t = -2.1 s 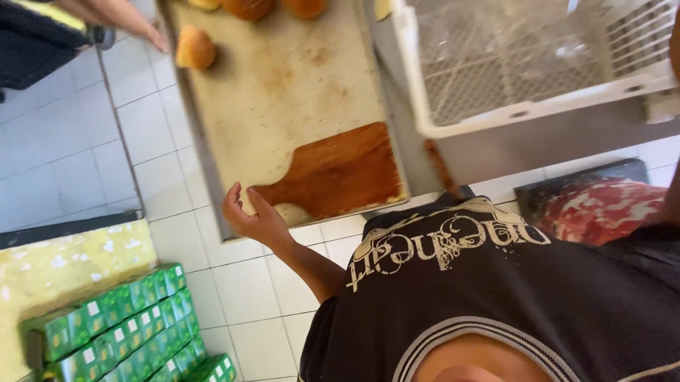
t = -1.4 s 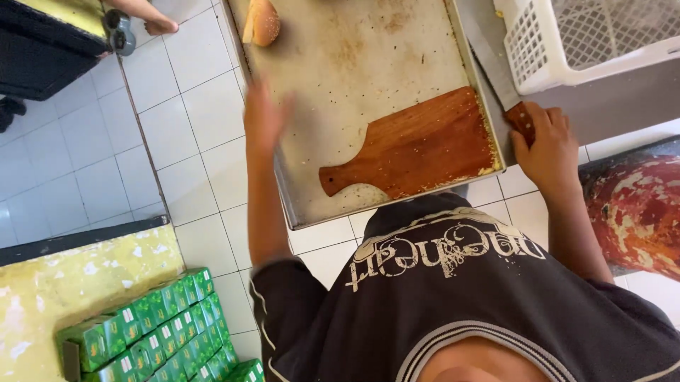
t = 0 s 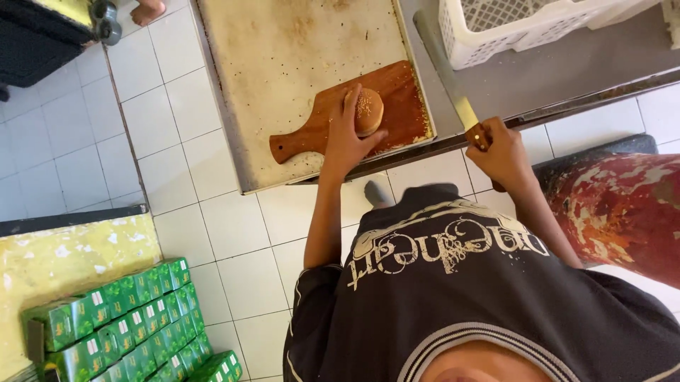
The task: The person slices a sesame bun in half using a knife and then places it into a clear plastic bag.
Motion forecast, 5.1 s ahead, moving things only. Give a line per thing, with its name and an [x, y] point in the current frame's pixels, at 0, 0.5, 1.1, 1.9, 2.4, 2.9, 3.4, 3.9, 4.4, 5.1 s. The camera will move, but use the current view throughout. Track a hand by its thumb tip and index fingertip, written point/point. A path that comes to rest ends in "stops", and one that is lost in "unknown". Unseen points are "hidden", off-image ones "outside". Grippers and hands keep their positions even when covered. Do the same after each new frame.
small sesame bun: [365, 111] [396, 100] [402, 102] [392, 98] [390, 93] stops
long knife with wooden handle: [459, 101] [456, 105] [449, 115] [418, 114] [422, 109] [420, 110] [417, 128] [403, 124] [396, 114] [393, 119]
left hand: [382, 126]/[358, 84] [416, 115]/[384, 81] [407, 121]/[395, 72] [401, 118]/[386, 72] [388, 114]/[383, 69] [390, 110]/[383, 70] [390, 110]/[383, 72] [391, 107]/[383, 71] [387, 104]/[383, 71] [384, 103]/[380, 72]
right hand: [471, 145]/[483, 129] [469, 155]/[482, 136] [458, 163]/[462, 134] [417, 157]/[425, 134] [422, 146]/[424, 122] [420, 148]/[424, 124] [422, 165]/[422, 141] [411, 152]/[405, 137] [401, 139]/[393, 126] [400, 144]/[391, 135]

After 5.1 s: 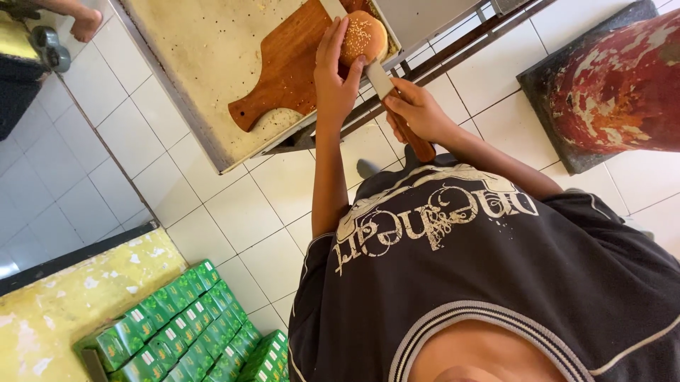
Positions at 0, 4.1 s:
long knife with wooden handle: [375, 71] [498, 18]
left hand: [360, 56]/[345, 19] [395, 57]/[349, 10]
right hand: [389, 99]/[377, 91] outside

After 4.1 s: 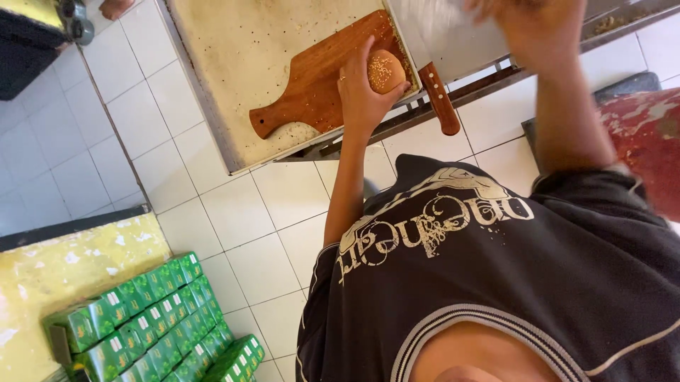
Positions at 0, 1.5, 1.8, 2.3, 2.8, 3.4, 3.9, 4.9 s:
small sesame bun: [385, 72] [470, 116] [470, 116] [468, 99] [466, 102] [455, 173] [416, 141] [400, 117]
clear plastic bag: [438, 23] [336, 130] [330, 136] [323, 143] [316, 142] [342, 111] [358, 99] [380, 104]
left hand: [408, 84]/[372, 38] [361, 166]/[345, 148] [313, 164]/[314, 151] [316, 170]/[313, 166] [327, 175]/[330, 165] [362, 149]/[361, 125] [375, 145]/[378, 125] [394, 153]/[393, 131]
right hand: outside/[486, 5] [357, 178]/[351, 179] [453, 89]/[439, 81] [461, 84]/[469, 45] [449, 103]/[448, 57] [440, 152]/[390, 150] [412, 104]/[393, 107] [400, 129]/[409, 113]

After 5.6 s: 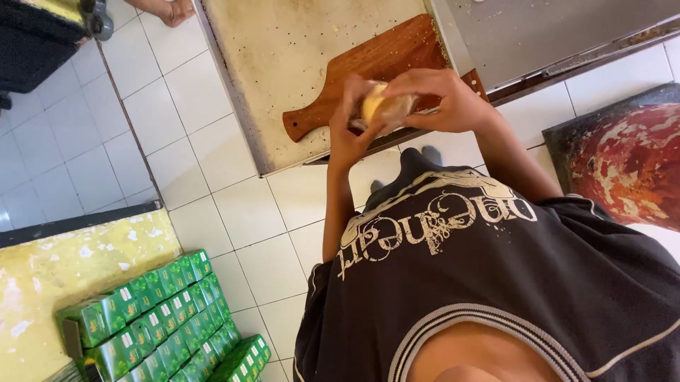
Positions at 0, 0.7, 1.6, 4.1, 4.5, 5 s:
small sesame bun: [382, 106] [389, 138] [387, 144] hidden hidden hidden
clear plastic bag: [382, 107] [384, 123] [381, 141] hidden hidden hidden
left hand: [391, 122]/[370, 85] [345, 124]/[350, 108] [332, 145]/[334, 156] [333, 90]/[321, 86] outside outside
right hand: [404, 121]/[386, 94] [401, 98]/[391, 88] [428, 114]/[419, 125] outside [497, 40]/[499, 28] [442, 86]/[452, 52]

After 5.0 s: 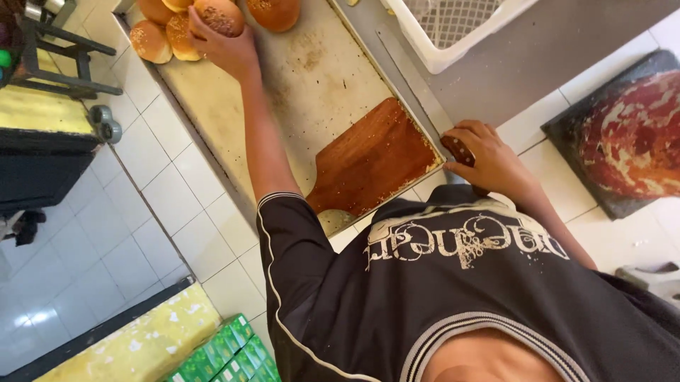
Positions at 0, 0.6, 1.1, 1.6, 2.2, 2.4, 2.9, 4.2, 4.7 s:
long knife with wooden handle: [433, 111] [431, 117] [434, 120] [451, 110] [457, 117] [449, 124] [432, 114] [423, 147] [421, 156]
large brown seeded bun: [219, 16] [270, 95] [294, 110] [405, 157] [424, 134] [414, 123] [404, 118] stops
left hand: [245, 22]/[188, 6] [290, 103]/[241, 79] [309, 112]/[256, 97] [420, 171]/[382, 139] [445, 154]/[391, 110] [430, 140]/[389, 99] [419, 134]/[383, 98] [427, 137]/[373, 102] [426, 138]/[370, 104]
right hand: [445, 168]/[446, 135] [461, 163]/[449, 136] [468, 172]/[464, 139] [492, 156]/[491, 126] [488, 155]/[478, 151] [478, 160]/[469, 157] [458, 151]/[448, 151] [459, 176]/[447, 174] [458, 181]/[444, 181]

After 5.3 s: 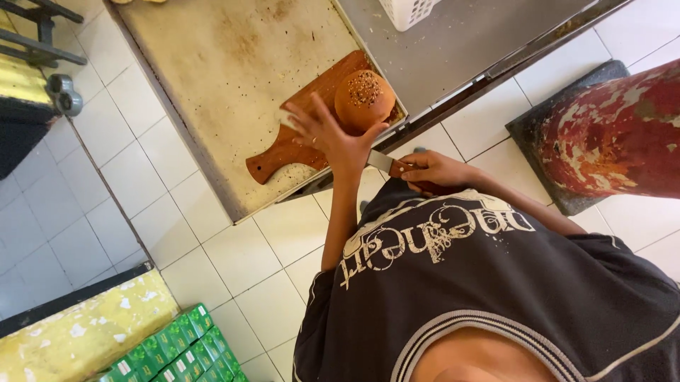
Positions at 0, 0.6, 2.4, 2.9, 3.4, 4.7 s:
long knife with wooden handle: [367, 156] [404, 60] outside stops
clear plastic bag: hidden hidden hidden hidden outside [563, 18]
left hand: [385, 122]/[313, 94] [266, 174]/[247, 176] [277, 173]/[271, 169] [268, 163]/[263, 160] [345, 114]/[309, 99] [487, 39]/outside
right hand: [403, 175]/[397, 179] [419, 97]/[422, 89] unknown

